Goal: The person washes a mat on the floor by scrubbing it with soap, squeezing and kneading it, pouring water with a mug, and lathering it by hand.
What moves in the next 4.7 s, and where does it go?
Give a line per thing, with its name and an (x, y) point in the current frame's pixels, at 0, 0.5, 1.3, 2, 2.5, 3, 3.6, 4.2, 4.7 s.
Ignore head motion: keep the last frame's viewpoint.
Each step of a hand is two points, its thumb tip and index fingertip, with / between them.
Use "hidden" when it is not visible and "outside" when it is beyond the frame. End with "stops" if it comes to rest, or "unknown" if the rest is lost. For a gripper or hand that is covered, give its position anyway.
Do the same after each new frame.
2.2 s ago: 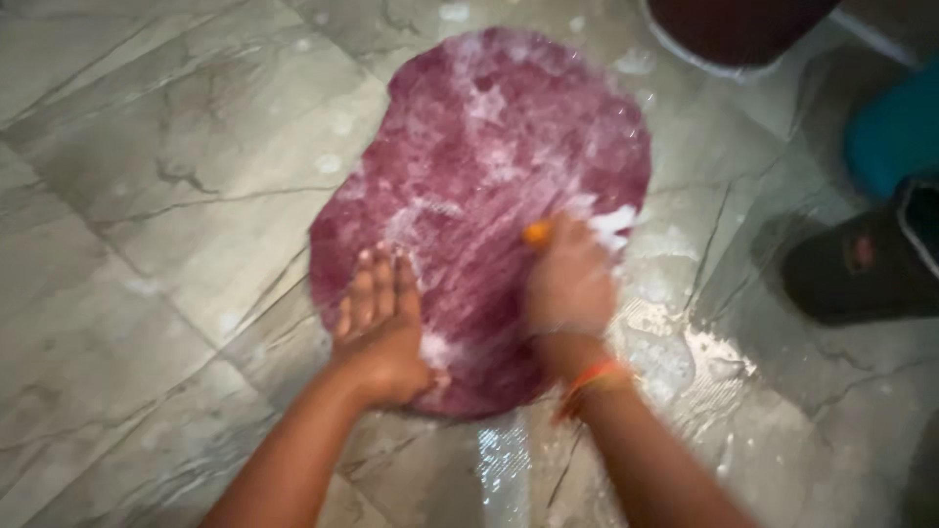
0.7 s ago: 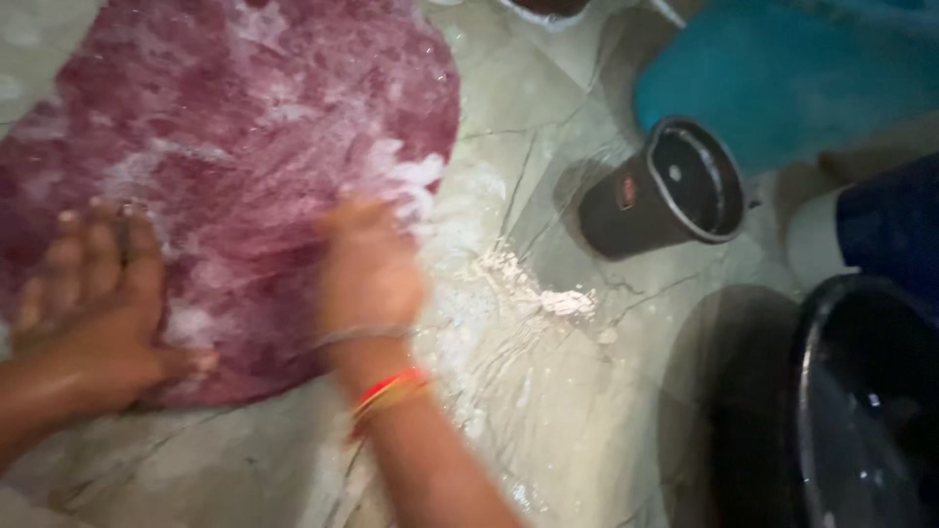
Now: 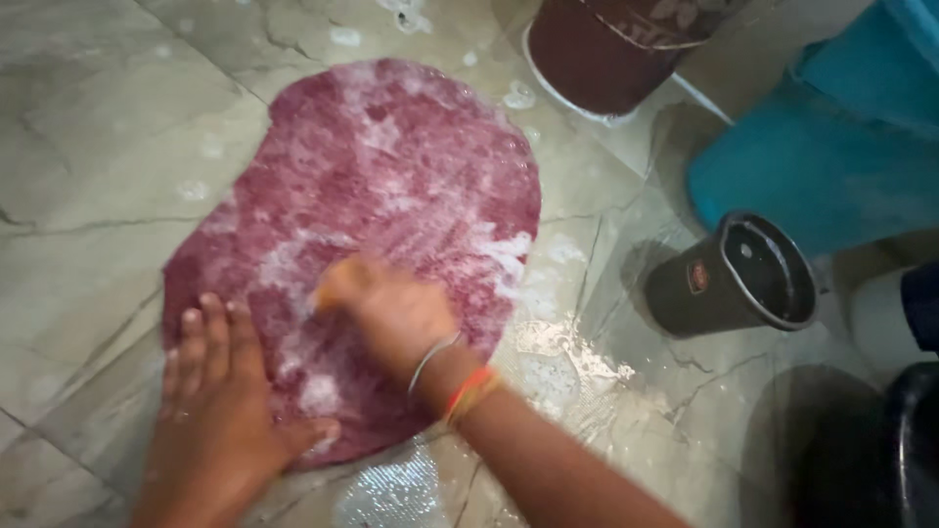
orange scrub brush: (340, 289) (318, 142) (410, 347) (438, 236) (431, 226) (328, 163) (339, 130) (462, 196) (459, 193)
left hand: (326, 420)/(225, 293) (335, 407)/(215, 289) (303, 297)/(275, 240) (307, 276)/(292, 257) (322, 219)/(318, 214) (288, 200)/(271, 144) (253, 169)/(236, 110) (258, 181)/(242, 119) (251, 309)/(209, 254)
right hand: (359, 303)/(341, 285) (314, 156)/(309, 137) (407, 368)/(392, 345) (432, 242)/(447, 232) (397, 236)/(405, 202) (344, 163)/(356, 149) (345, 142)/(340, 127) (449, 198)/(460, 198) (433, 220)/(450, 203)

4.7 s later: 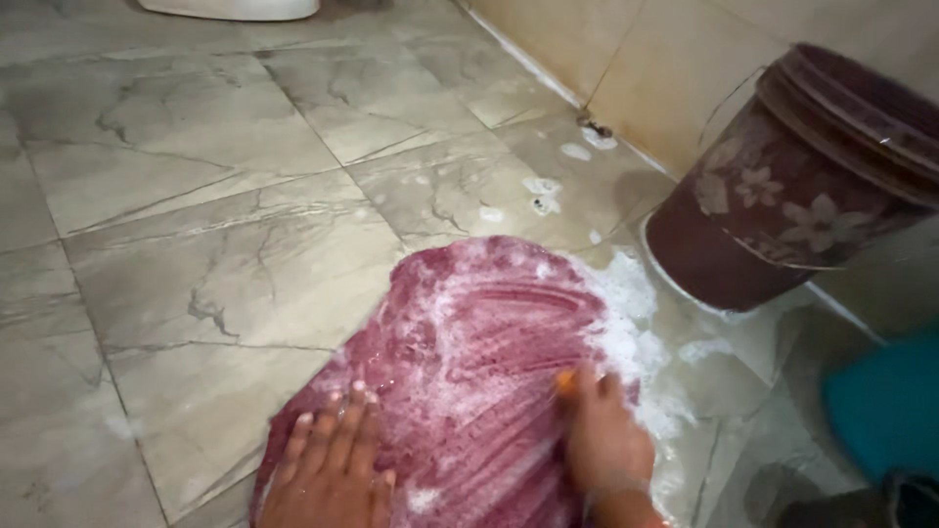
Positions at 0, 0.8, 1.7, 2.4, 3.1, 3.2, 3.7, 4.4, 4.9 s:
orange scrub brush: (578, 386) (411, 351) (426, 459) (470, 427) (527, 470) (573, 413) (347, 422) outside (454, 433)
left hand: (385, 476)/(365, 419) (396, 470)/(363, 425) (351, 491)/(320, 415) (347, 488)/(322, 413) outside outside outside (424, 502)/(409, 472) (440, 507)/(409, 438)
right hand: (553, 410)/(568, 393) (460, 346)/(446, 338) (436, 487)/(429, 468) (481, 438)/(462, 421) (537, 478)/(525, 461) (563, 420)/(573, 414) (349, 430)/(338, 416) outside (480, 432)/(460, 426)

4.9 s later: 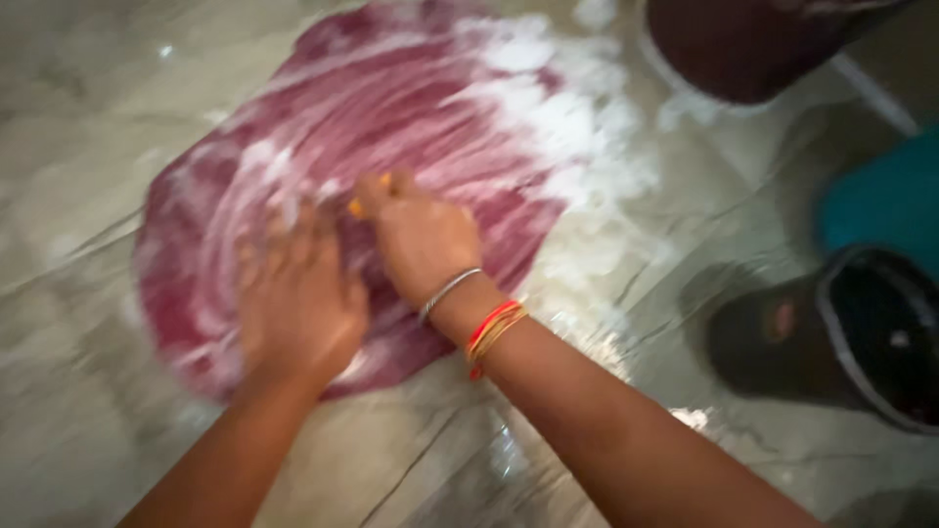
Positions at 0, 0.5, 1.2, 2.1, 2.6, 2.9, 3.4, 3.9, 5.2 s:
orange scrub brush: (374, 201) (291, 190) (513, 185) (486, 46) (493, 46) (399, 168) (421, 265) (454, 226) (511, 110)
left hand: (350, 267)/(316, 196) (371, 298)/(318, 217) (349, 291)/(311, 225) (362, 202)/(349, 126) (361, 197)/(346, 120) (364, 177)/(346, 124) (362, 171)/(345, 119) (412, 219)/(394, 166) (362, 215)/(356, 157)
right hand: (403, 201)/(383, 196) (327, 205)/(312, 187) (515, 201)/(496, 190) (480, 45)/(474, 39) (491, 40)/(491, 36) (414, 177)/(406, 167) (455, 270)/(439, 247) (463, 253)/(454, 235) (509, 114)/(509, 104)

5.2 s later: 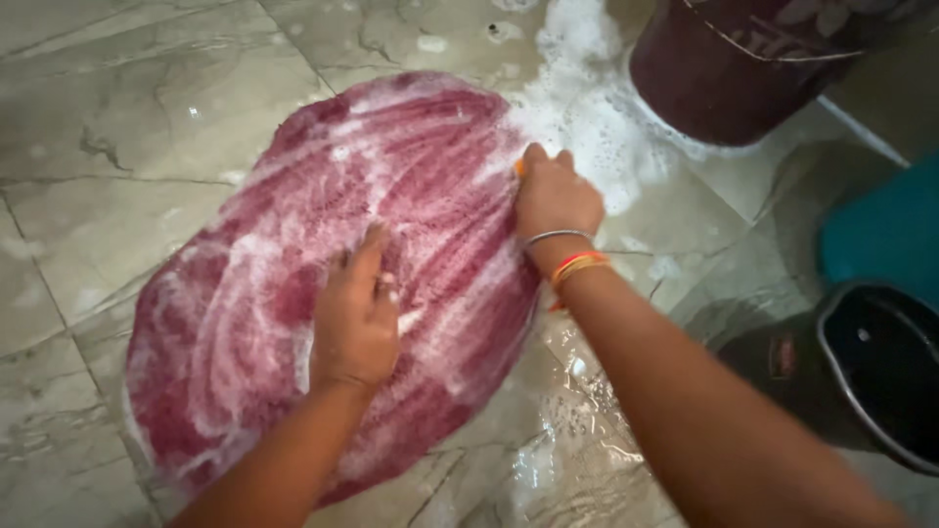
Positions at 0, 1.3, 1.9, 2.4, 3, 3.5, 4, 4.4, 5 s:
orange scrub brush: (533, 170) (387, 115) (482, 172) (373, 294) (404, 399) (398, 394) (388, 368) (399, 330) (341, 372)
left hand: (384, 277)/(380, 221) (312, 246)/(299, 180) (318, 224)/(308, 168) (342, 291)/(326, 189) (391, 308)/(399, 234) (382, 340)/(410, 273) (369, 301)/(394, 263) (369, 296)/(375, 232) (356, 286)/(367, 241)
right hand: (531, 174)/(531, 164) (386, 125)/(384, 120) (473, 171)/(481, 176) (379, 322)/(378, 300) (372, 413)/(401, 372) (398, 420)/(404, 397) (378, 411)/(373, 375) (389, 360)/(391, 342) (352, 395)/(351, 381)

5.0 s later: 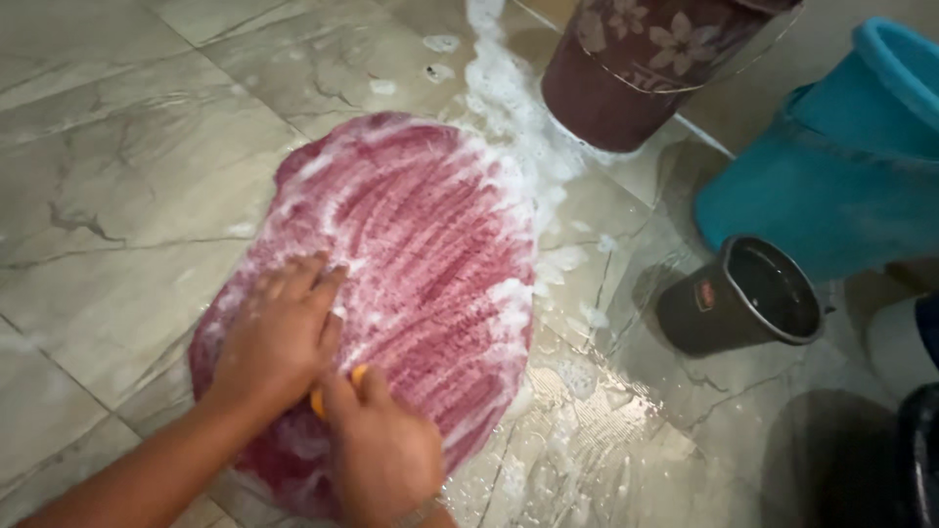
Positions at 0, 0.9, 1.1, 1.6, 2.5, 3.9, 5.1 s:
orange scrub brush: (339, 392) (434, 350) (446, 401) (421, 345) (260, 309) (380, 318) (484, 294)
left hand: (332, 316)/(332, 274) (335, 324)/(335, 278) (337, 322)/(334, 277) (336, 324)/(331, 274) (280, 411)/(281, 380) (353, 307)/(347, 251) (346, 296)/(340, 239)
right hand: (354, 408)/(350, 396) (433, 355)/(431, 338) (443, 426)/(439, 414) (423, 386)/(419, 352) (285, 320)/(265, 310) (397, 325)/(398, 320) (497, 312)/(491, 301)

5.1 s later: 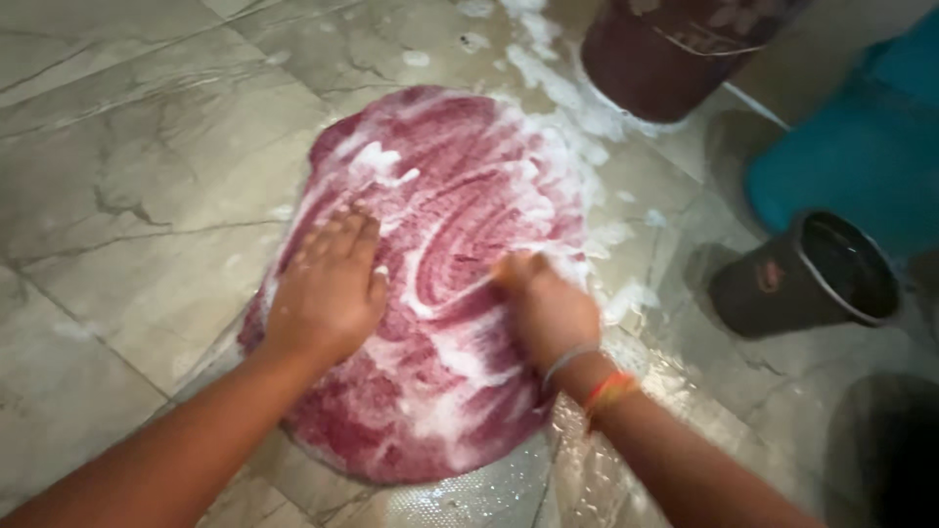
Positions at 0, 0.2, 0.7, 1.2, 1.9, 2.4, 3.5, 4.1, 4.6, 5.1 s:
orange scrub brush: (514, 271) (528, 251) (526, 241) (526, 231) (466, 154) (471, 114) (524, 208) (497, 170) (395, 167) (343, 165)
left hand: (377, 276)/(368, 219) (377, 270)/(365, 211) (383, 300)/(390, 249) (357, 312)/(348, 235) (371, 330)/(361, 258) (374, 315)/(361, 242) (378, 276)/(331, 230) (392, 264)/(336, 227) (384, 277)/(345, 230) (384, 283)/(346, 244)
right hand: (528, 289)/(521, 278) (529, 251)/(531, 252) (508, 251)/(517, 248) (523, 242)/(523, 232) (454, 163)/(450, 156) (448, 118)/(453, 117) (534, 219)/(520, 209) (492, 185)/(492, 173) (413, 179)/(403, 169) (351, 168)/(347, 166)

